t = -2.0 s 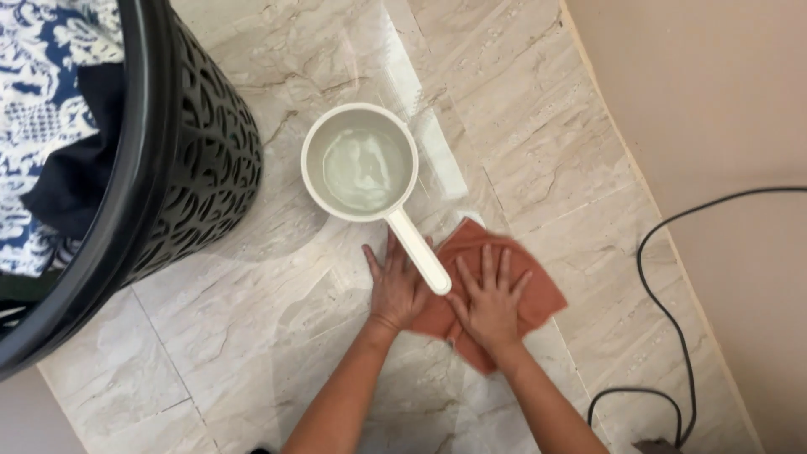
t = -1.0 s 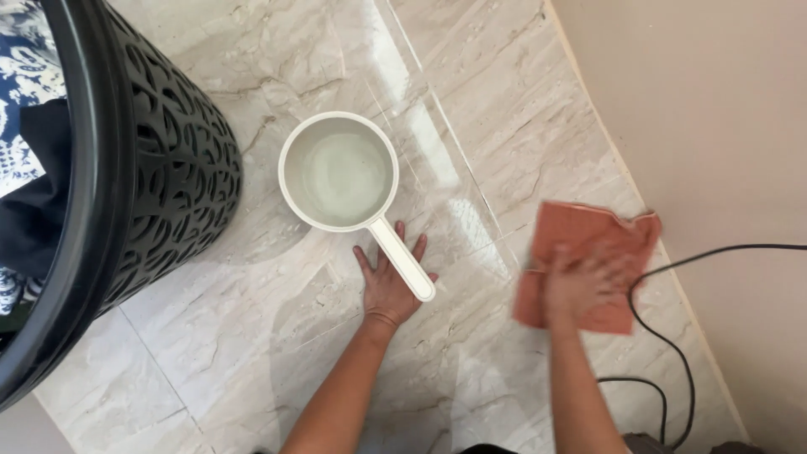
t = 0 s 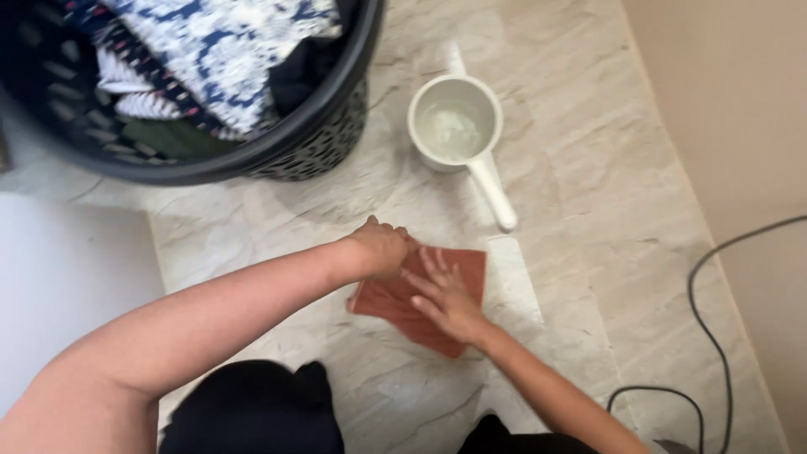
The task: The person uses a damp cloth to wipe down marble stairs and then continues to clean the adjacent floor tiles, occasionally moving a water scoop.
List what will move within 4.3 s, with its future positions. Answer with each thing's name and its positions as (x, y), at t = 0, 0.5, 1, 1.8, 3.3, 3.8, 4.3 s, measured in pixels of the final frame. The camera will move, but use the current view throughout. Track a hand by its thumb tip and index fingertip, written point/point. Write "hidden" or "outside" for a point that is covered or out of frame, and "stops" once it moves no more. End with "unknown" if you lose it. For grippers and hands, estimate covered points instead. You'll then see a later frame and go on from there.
orange cleaning cloth: (422, 298) (424, 286) (392, 277) (389, 272) (264, 241) (343, 257) (312, 222)
white plastic water scoop: (454, 122) (454, 122) (454, 122) (454, 122) (447, 99) (439, 93) (439, 93)
black laundry basket with clothes: (208, 69) (208, 69) (253, 42) outside stops
left hand: (406, 277)/(418, 250) (380, 288)/(374, 251) (306, 161)/(266, 144) (328, 79)/(289, 34) (278, 242)/(259, 215) (363, 266)/(350, 233) (334, 233)/(330, 189)
right hand: (419, 302)/(410, 277) (431, 323)/(429, 269) (398, 310)/(385, 246) (390, 306)/(387, 242) (473, 167)/(489, 151) (389, 220)/(382, 203) (341, 253)/(337, 224)

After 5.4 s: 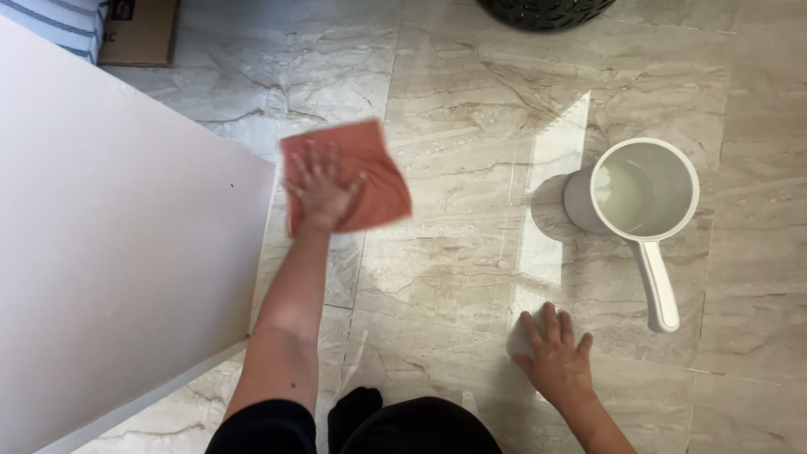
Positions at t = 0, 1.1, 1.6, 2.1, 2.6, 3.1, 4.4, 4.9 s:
orange cleaning cloth: (345, 178) (377, 239) (521, 336) (685, 297) (590, 404) outside outside outside
white plastic water scoop: (642, 190) (642, 190) (642, 190) (642, 190) (642, 190) (642, 190) (623, 232) (580, 298)
left hand: (374, 174)/(335, 142) (402, 243)/(375, 206) (496, 328)/(510, 302) (504, 273)/(511, 232) (499, 263)/(504, 223) (506, 266)/(508, 228) (566, 315)/(547, 309) (496, 383)/(479, 357)
right hand: (513, 357)/(524, 313) (532, 354)/(532, 317) (483, 334)/(509, 306) (632, 301)/(663, 277) (507, 383)/(551, 382) outside outside outside/(507, 451)

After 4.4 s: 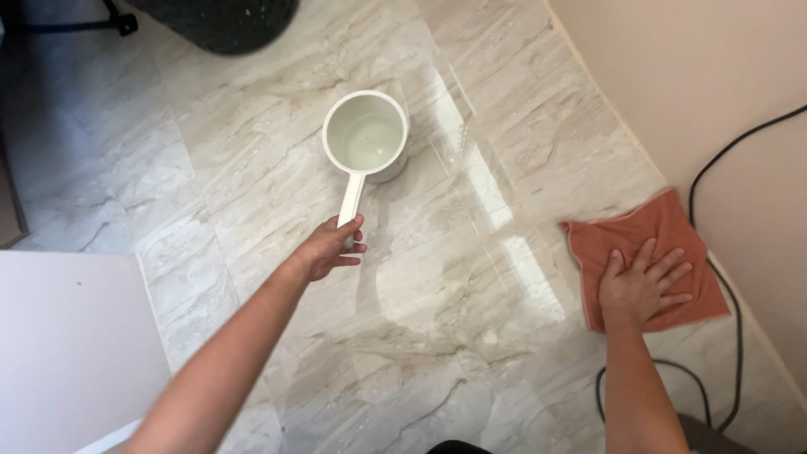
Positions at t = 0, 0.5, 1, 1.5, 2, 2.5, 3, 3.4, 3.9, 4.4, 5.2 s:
orange cleaning cloth: (643, 265) (426, 384) outside outside outside outside outside outside outside outside outside
white plastic water scoop: (366, 134) (374, 200) (428, 269) (470, 301) (455, 320) stops
left hand: (362, 218)/(359, 224) (342, 301)/(340, 293) (357, 356)/(358, 341) (375, 390)/(389, 361) outside outside/(465, 438) outside/(466, 438) outside/(463, 440) outside/(461, 440) (431, 440)/(437, 400) outside/(440, 433)
right hand: (614, 252)/(652, 242) (421, 393)/(435, 361) outside outside (581, 421)/(613, 403) outside outside outside outside outside outside

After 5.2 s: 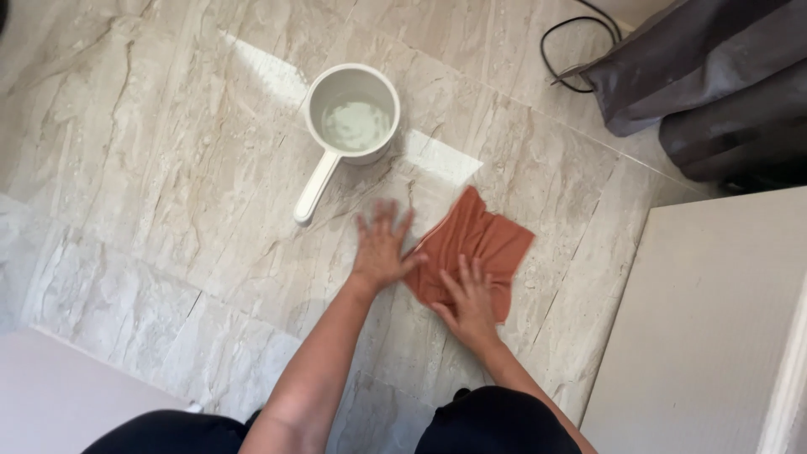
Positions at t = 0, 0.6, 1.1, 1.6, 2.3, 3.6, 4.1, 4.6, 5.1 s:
orange cleaning cloth: (469, 256) (460, 295) (490, 250) (529, 159) (572, 297) (407, 292) (380, 277) (172, 271) (368, 311)
left hand: (427, 261)/(415, 218) (432, 319)/(427, 302) (432, 238)/(414, 205) (414, 267)/(398, 228) (415, 268)/(401, 229) (457, 277)/(496, 229) (389, 306)/(408, 276) (214, 268)/(164, 253) (379, 344)/(384, 303)
right hand: (431, 306)/(438, 270) (491, 353)/(486, 350) (525, 261)/(542, 240) (491, 165)/(517, 139) (534, 305)/(545, 275) (366, 300)/(358, 276) (425, 270)/(418, 235) (423, 267)/(414, 235) (415, 274)/(408, 246)

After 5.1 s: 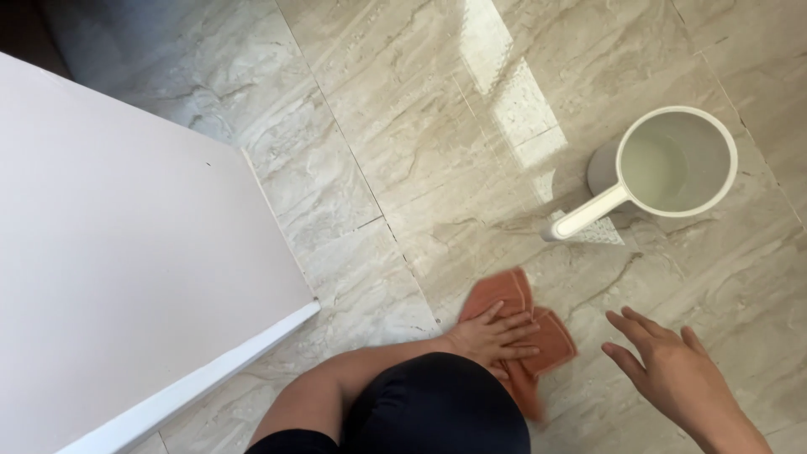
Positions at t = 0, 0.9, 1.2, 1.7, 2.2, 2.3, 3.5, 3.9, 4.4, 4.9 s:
orange cleaning cloth: (514, 334) (502, 322) (503, 320) (540, 291) (607, 324) (541, 322) (651, 284) (520, 296) (747, 343) (574, 309)
left hand: (506, 371)/(536, 339) (499, 369)/(533, 332) (448, 295)/(451, 251) (441, 300)/(447, 255) (442, 296)/(449, 253) (442, 296)/(448, 253) (444, 294)/(449, 253) (445, 295)/(451, 253) (444, 290)/(450, 252) (443, 287)/(449, 251)
right hand: (609, 347)/(612, 312) (605, 343)/(607, 313) (557, 347)/(557, 315) (498, 308)/(492, 275) (549, 327)/(574, 291) (498, 356)/(497, 319) (732, 305)/(748, 292) (498, 326)/(500, 303) (697, 320)/(740, 318) (570, 333)/(572, 315)

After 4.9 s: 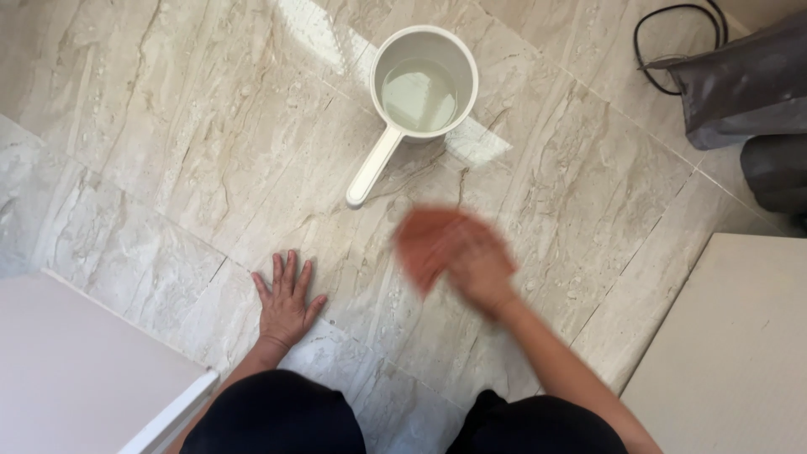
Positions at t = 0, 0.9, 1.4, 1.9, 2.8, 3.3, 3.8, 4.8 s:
orange cleaning cloth: (450, 250) (422, 268) (337, 283) (287, 267) (175, 208) (268, 249) (236, 189) (244, 178)
left hand: (326, 296)/(313, 260) (376, 328)/(387, 305) (282, 288)/(280, 292) (305, 271)/(301, 248) (213, 215)/(177, 200) (293, 246)/(275, 229) (265, 203)/(238, 173) (292, 191)/(249, 150)
right hand: (456, 273)/(451, 255) (494, 267)/(487, 247) (514, 268)/(509, 244) (508, 271)/(509, 246) (512, 291)/(526, 256) (504, 289)/(527, 255) (499, 287)/(515, 250) (485, 295)/(504, 251)

